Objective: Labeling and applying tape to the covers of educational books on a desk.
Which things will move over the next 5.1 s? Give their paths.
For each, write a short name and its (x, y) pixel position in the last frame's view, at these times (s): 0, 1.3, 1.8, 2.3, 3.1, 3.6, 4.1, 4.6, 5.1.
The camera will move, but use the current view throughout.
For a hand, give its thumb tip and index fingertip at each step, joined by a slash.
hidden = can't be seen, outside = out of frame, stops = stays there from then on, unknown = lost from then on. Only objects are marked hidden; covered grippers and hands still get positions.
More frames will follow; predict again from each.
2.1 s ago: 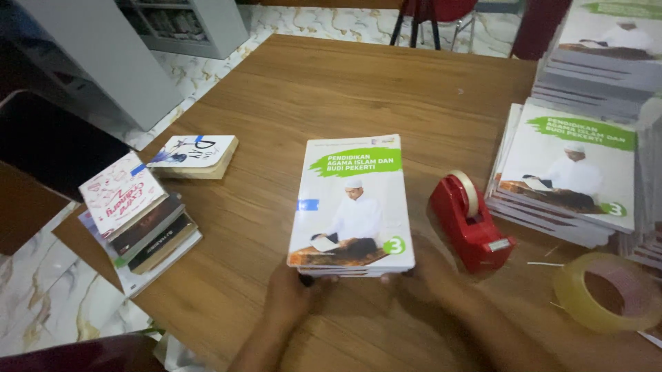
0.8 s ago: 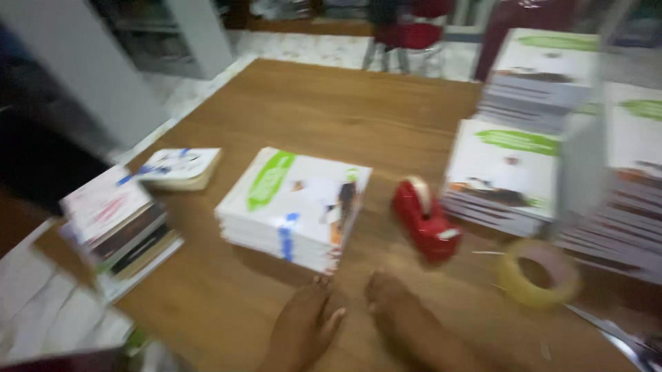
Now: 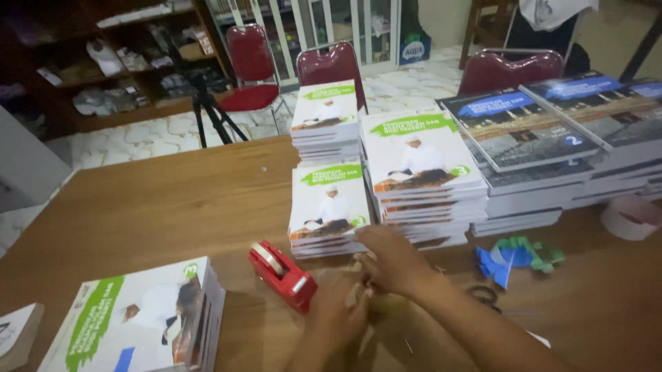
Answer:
green-and-white textbook: (329, 199) outside outside outside (388, 365) stops
blue label strip: hidden hidden hidden hidden (513, 265) (475, 285) (484, 300) (503, 312) (445, 269)
black-handled scissors: (476, 296) (476, 296) (476, 296) (476, 296) (476, 296) (476, 296) (484, 311) (450, 294) (473, 290)
small green label strip: hidden hidden hidden hidden hidden (499, 283) (456, 278) stops
left hand: (364, 292)/(363, 276) outside outside outside/(324, 344) (510, 342)/(508, 325) (473, 300)/(466, 301) (485, 307)/(480, 294) (505, 333)/(500, 305) (449, 288)/(439, 247)

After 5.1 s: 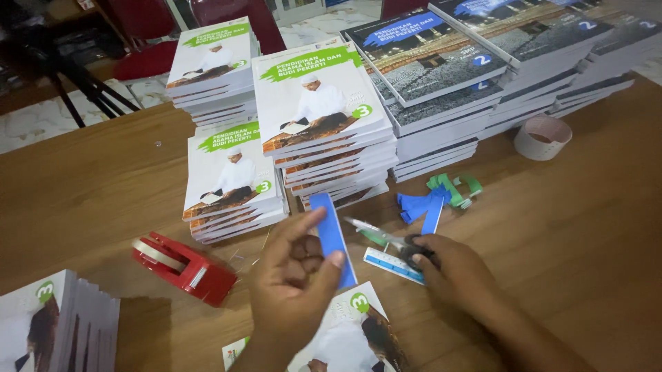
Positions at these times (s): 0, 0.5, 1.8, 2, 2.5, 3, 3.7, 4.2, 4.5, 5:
blue label strip: (333, 240) (315, 257) (164, 296) (158, 294) (164, 291) (171, 289) (165, 295) (162, 298) (160, 300) (193, 299)
black-handled scissors: (395, 242) (407, 259) (301, 307) (299, 307) (293, 311) (293, 312) (296, 314) (302, 313) (309, 309) (308, 319)
left hand: (339, 261)/(324, 215) (319, 284)/(313, 225) (207, 345)/(112, 267) (205, 345)/(106, 266) (201, 347)/(123, 260) (205, 350)/(135, 260) (207, 356)/(120, 273) (206, 354)/(113, 275) (205, 354)/(113, 276) (229, 364)/(156, 273)
right hand: (419, 260)/(414, 246) (405, 290)/(409, 279) (294, 349)/(281, 334) (290, 360)/(274, 331) outside/(286, 356) outside/(286, 363) outside/(300, 368) outside/(317, 360) (316, 367)/(328, 354) (295, 366)/(304, 360)

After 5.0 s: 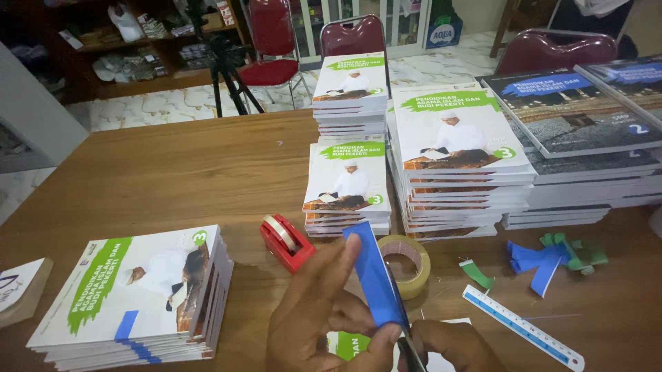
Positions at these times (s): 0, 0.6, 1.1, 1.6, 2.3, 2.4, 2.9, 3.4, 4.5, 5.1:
blue label strip: (374, 276) (375, 274) (373, 274) (388, 284) (390, 288) (401, 294) (400, 295) (398, 295) (347, 308) (346, 311)
black-handled scissors: (405, 333) (407, 332) (406, 330) (416, 337) (416, 345) (422, 331) (420, 320) (433, 309) (417, 318) (397, 329)
left hand: (392, 341)/(354, 246) (392, 337)/(355, 245) (390, 336)/(353, 242) (407, 348)/(372, 256) (409, 350)/(376, 263) (415, 350)/(388, 267) (415, 353)/(388, 269) (412, 352)/(386, 268) (369, 319)/(354, 298) (372, 313)/(351, 271)
right hand: (406, 371)/(412, 369) outside (411, 367)/(429, 371) (416, 359)/(415, 363) (409, 359)/outside (409, 361)/(412, 367) (410, 356)/(429, 369) (415, 350)/(406, 338) (441, 359)/(426, 353) outside

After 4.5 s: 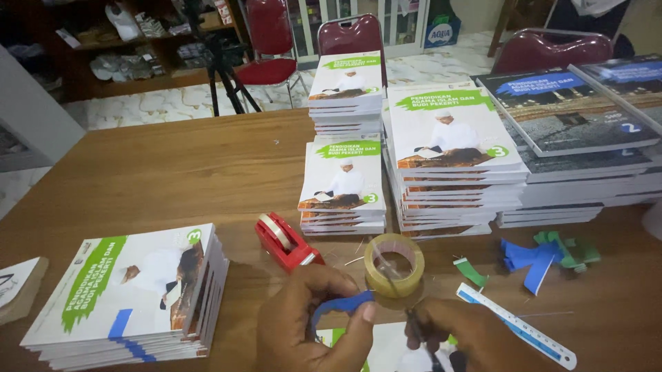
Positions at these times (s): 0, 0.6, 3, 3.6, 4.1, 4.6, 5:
blue label strip: (339, 305) (338, 307) outside outside outside outside outside
black-handled scissors: (411, 315) (391, 326) (473, 294) (463, 298) stops
white-and-blue ruler: (517, 325) (517, 325) (517, 325) (518, 321) (530, 317) outside outside
left hand: (361, 316)/(346, 294) (364, 309)/(343, 268) outside outside outside/(413, 371) outside outside
right hand: (434, 355)/(419, 350) outside/(403, 370) (491, 327)/(489, 296) (512, 323)/(511, 307) (553, 339)/(551, 317) outside outside

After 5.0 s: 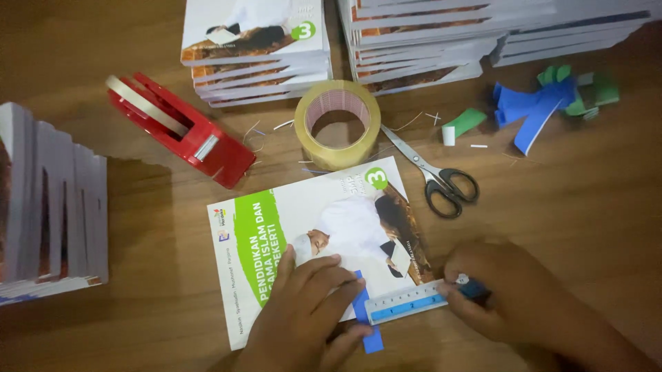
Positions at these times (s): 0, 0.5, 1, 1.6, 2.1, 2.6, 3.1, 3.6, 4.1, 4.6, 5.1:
blue label strip: (364, 311) (366, 307) (364, 306) (361, 306) (351, 308) (350, 309) (349, 309) (351, 311) (351, 316) (354, 318) (355, 300)
white-and-blue ruler: (419, 300) (424, 296) (424, 296) (418, 298) (420, 303) (419, 305) (419, 305) (431, 291) (457, 246) (460, 244) (396, 248)
left hand: (371, 334)/(362, 288) (375, 332)/(361, 285) (373, 332)/(360, 294) (371, 334)/(359, 290) (361, 329)/(351, 293) (360, 331)/(350, 294) (358, 329)/(349, 297) (360, 336)/(350, 293) (357, 339)/(349, 293) (360, 341)/(350, 288) (345, 301)/(351, 288)
right hand: (445, 294)/(456, 291) (454, 287)/(455, 284) (452, 285)/(452, 286) (445, 285)/(443, 283) (450, 296)/(446, 292) (449, 298)/(445, 292) (447, 297)/(444, 291) (456, 284)/(455, 277) (483, 239)/(479, 231) (476, 248)/(476, 223) (254, 169)/(242, 153)

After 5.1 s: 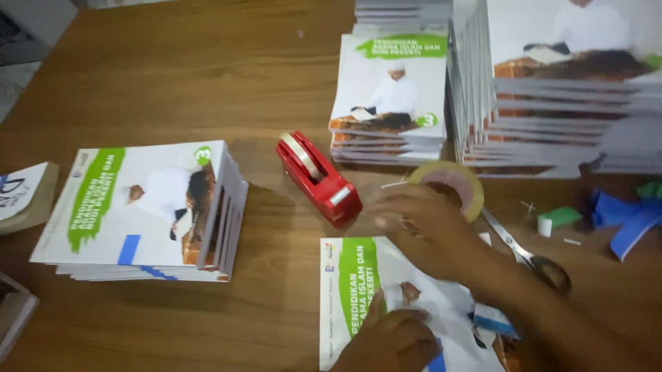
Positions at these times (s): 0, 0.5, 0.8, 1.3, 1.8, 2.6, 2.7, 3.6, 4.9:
blue label strip: (438, 360) hidden hidden hidden (432, 357) (428, 361) (427, 361) (430, 366) outside
piece of clear adhesive tape: hidden hidden hidden hidden (332, 187) (333, 194) (331, 195) (335, 195) (382, 306)
left hand: (428, 358)/(434, 346) (420, 342)/(422, 340) (422, 354)/(427, 345) (422, 355)/(427, 344) (421, 357)/(425, 348) (418, 362)/(425, 349) (418, 362)/(426, 349) (420, 367)/(427, 345) outside/(426, 355)
right hand: (385, 226)/(373, 211) (330, 188)/(333, 193) (329, 186)/(330, 191) (337, 195)/(334, 175) (339, 200)/(340, 185) (339, 199)/(347, 177) (338, 199)/(346, 177) (342, 201)/(348, 181) (390, 299)/(384, 287)

